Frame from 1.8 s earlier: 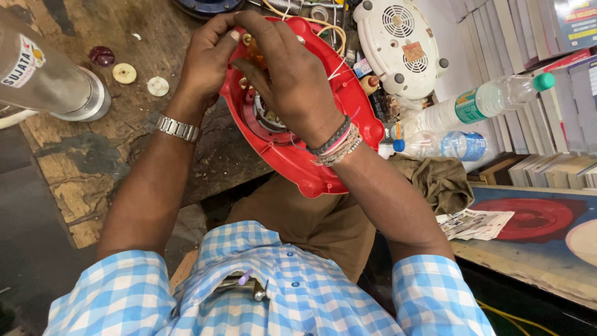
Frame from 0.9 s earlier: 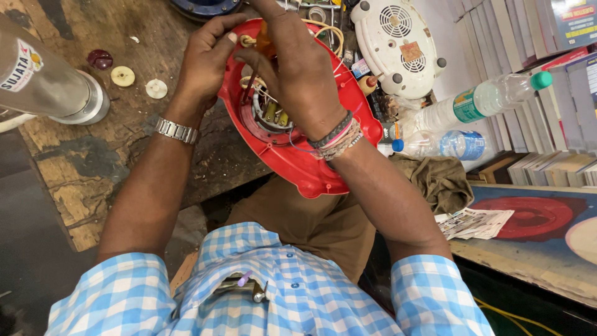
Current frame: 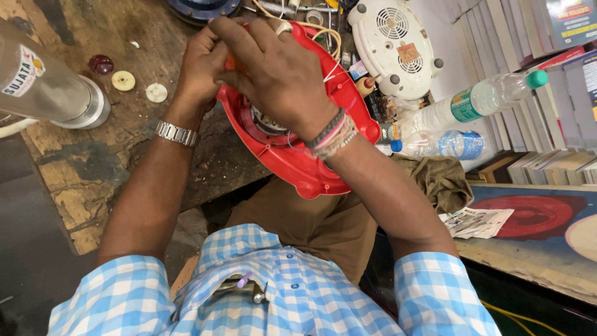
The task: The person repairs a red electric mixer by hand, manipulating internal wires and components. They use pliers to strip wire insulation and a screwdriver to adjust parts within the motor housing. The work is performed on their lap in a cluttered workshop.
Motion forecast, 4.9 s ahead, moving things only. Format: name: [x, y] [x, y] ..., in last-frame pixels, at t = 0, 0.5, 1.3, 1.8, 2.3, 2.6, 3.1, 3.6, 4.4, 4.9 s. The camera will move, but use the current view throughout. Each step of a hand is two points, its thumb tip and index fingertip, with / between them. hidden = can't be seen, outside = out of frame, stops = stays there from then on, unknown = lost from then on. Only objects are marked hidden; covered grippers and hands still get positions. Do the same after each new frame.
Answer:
orange-handled screwdriver: [237, 63] [229, 61] [231, 67] [234, 59] [231, 73] [237, 53] [238, 69] [232, 45] hidden hidden
right hand: [229, 75]/[223, 17] [223, 79]/[196, 25] [227, 72]/[210, 26] [226, 79]/[209, 19] [226, 83]/[216, 37] [228, 85]/[219, 39] [227, 87]/[209, 46] [241, 81]/[222, 56] [242, 76]/[241, 69] [238, 65]/[230, 52]

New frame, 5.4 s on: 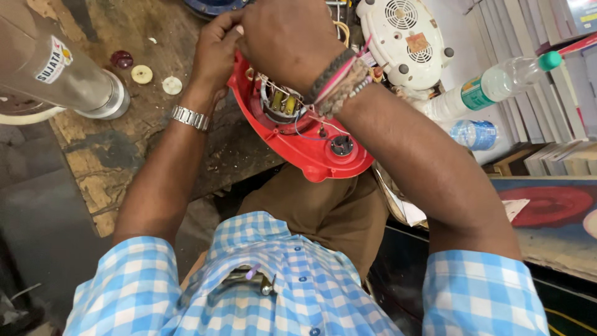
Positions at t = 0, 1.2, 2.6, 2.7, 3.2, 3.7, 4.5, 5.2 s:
red mixer housing with motor: [298, 103] [294, 109] [291, 118] [291, 116] [303, 95] [295, 64] [240, 71] [237, 82]
orange-handled screwdriver: hidden hidden outside [264, 17] [383, 78] [406, 138] [350, 86] [325, 100]
left hand: [249, 21]/[257, 7] [245, 99]/[219, 71] [248, 33]/[259, 36] [247, 33]/[260, 32] [252, 89]/[243, 70] [277, 138]/[263, 133] [298, 156]/[304, 127] [300, 164]/[309, 135]
right hand: [246, 38]/[259, 32] [253, 61]/[244, 24] outside/[247, 2] outside/[247, 19] [506, 45]/[453, 57] [560, 166]/[505, 150] [396, 75]/[382, 76] [365, 70]/[349, 82]

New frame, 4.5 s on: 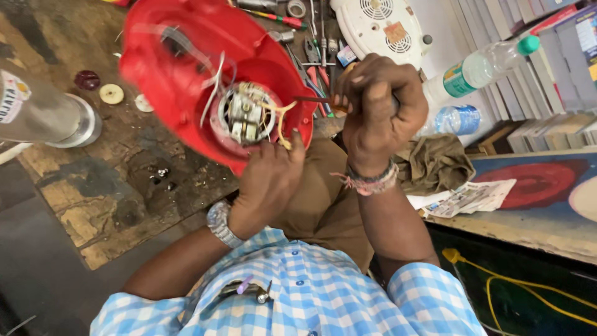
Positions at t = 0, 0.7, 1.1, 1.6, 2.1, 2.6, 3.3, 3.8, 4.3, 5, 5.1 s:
red mixer housing with motor: [216, 84] [215, 96] [213, 95] [214, 97] [214, 97] [214, 96] [216, 93] [218, 96] stops
orange-handled screwdriver: [336, 102] [310, 110] [376, 158] [312, 120] [306, 120] [303, 119] [332, 94] [312, 111] [331, 95] [316, 105] [314, 107]
right hand: [382, 90]/[367, 87] [349, 78]/[333, 89] [462, 194]/[440, 192] [343, 101]/[333, 98] [329, 120]/[316, 128] [332, 122]/[323, 132] [337, 117]/[321, 117] [358, 85]/[333, 91] [341, 116]/[326, 134] [309, 86]/[282, 91] [344, 102]/[325, 92]

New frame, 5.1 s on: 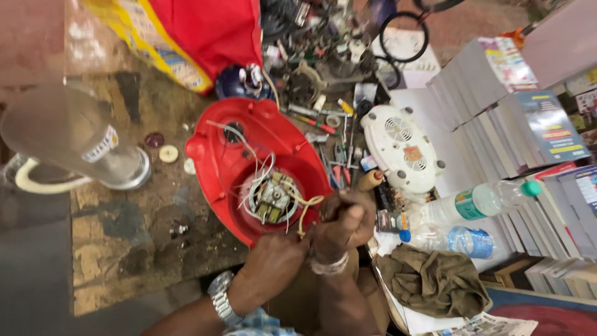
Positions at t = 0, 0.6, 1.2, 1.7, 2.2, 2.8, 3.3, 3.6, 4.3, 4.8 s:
orange-handled screwdriver: [338, 201] [328, 205] [345, 194] [338, 209] [334, 205] [330, 202] [356, 194] [354, 191] [356, 192] [322, 207]
left hand: [299, 250]/[312, 224] [294, 252]/[311, 225] [296, 251]/[313, 225] [297, 250]/[307, 235] [292, 255]/[311, 226] [272, 261]/[302, 237] [277, 259]/[303, 239] [295, 266]/[304, 236] stops
right hand: [365, 202]/[348, 191] [368, 192]/[341, 188] [332, 191]/[320, 191] [338, 224]/[328, 227] [359, 191]/[350, 198] [366, 188]/[351, 197] [353, 202]/[344, 214] [353, 207]/[338, 218] [359, 207]/[345, 216] [349, 197]/[329, 195]

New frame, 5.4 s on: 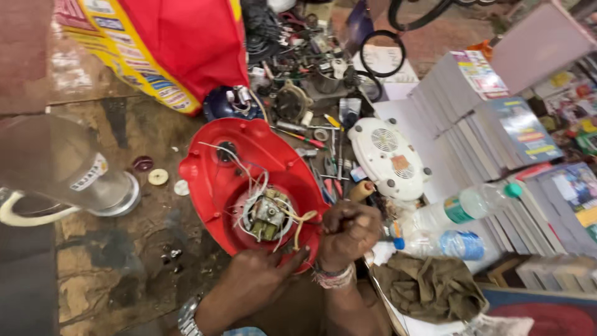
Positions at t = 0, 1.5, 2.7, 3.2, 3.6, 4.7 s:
orange-handled screwdriver: [321, 224] [325, 220] hidden [347, 210] [329, 216] [387, 281]
left hand: [292, 278]/[304, 247] [292, 284]/[306, 250] [286, 282]/[300, 253] [291, 282]/[300, 253] [295, 276]/[302, 247] [273, 263]/[266, 258]
right hand: [365, 221]/[349, 215] [356, 209]/[347, 218] [341, 207]/[323, 206] [346, 222]/[330, 233] [368, 207]/[354, 204] outside/[478, 325]

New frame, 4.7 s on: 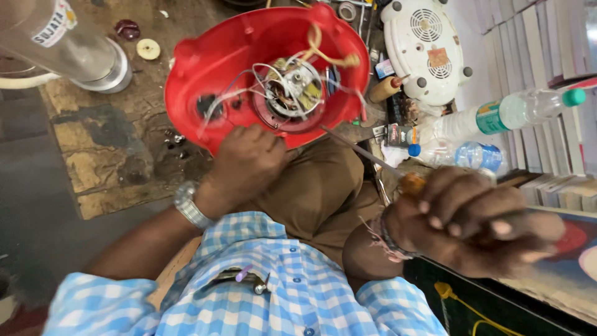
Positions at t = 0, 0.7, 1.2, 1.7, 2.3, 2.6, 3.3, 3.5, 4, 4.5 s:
red mixer housing with motor: [266, 79] [269, 105] [275, 104] [274, 104] [264, 100] [260, 103] [261, 102] [261, 102] [262, 105] [263, 100]
orange-handled screwdriver: [406, 181] [337, 134] [324, 131] [322, 131] [338, 123] [337, 124] [336, 125] [329, 136] [339, 126] [328, 123]
left hand: [281, 156]/[274, 150] [283, 185]/[283, 161] [293, 184]/[289, 162] [292, 185]/[289, 162] [284, 181]/[283, 158] [277, 183]/[278, 159] [278, 179]/[278, 159] [277, 177]/[277, 157] [276, 180]/[276, 159] [278, 172]/[275, 161]
right hand: [537, 260]/[497, 230] [396, 137]/[380, 135] [369, 127]/[358, 131] [370, 131]/[355, 135] [336, 136]/[318, 152] [334, 116]/[314, 111] [318, 108]/[300, 99] [326, 130]/[314, 117] [322, 110]/[303, 99] [329, 147]/[307, 152]

